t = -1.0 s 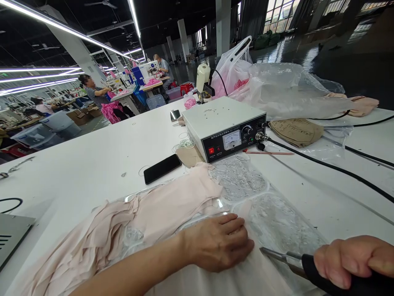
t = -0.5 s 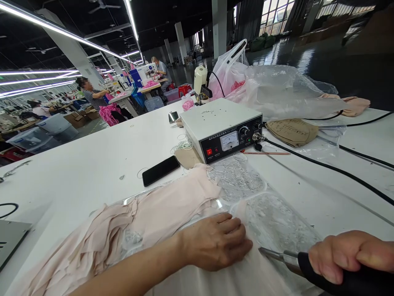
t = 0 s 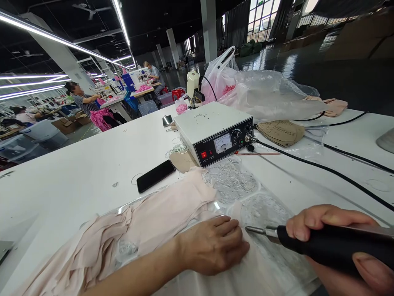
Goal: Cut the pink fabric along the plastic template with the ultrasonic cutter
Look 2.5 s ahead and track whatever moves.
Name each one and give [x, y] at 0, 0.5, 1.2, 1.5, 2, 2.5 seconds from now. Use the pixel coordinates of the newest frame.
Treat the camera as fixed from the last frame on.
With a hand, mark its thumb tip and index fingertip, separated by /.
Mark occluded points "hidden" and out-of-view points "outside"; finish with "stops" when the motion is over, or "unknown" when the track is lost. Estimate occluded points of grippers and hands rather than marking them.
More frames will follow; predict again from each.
black ultrasonic cutter handpiece: [326, 244] [315, 236] [313, 233] [311, 229] [307, 227] hidden
right hand: [354, 265]/[345, 242] [328, 248]/[320, 225] [341, 243]/[325, 218] [342, 227]/[323, 211] [330, 228]/[314, 209] unknown

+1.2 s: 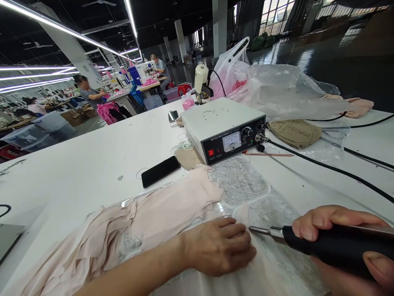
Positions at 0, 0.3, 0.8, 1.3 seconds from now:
black ultrasonic cutter handpiece: [331, 243] [329, 239] [325, 237] hidden
right hand: [365, 257]/[346, 228] [369, 241]/[344, 220] [355, 240]/[335, 218] unknown

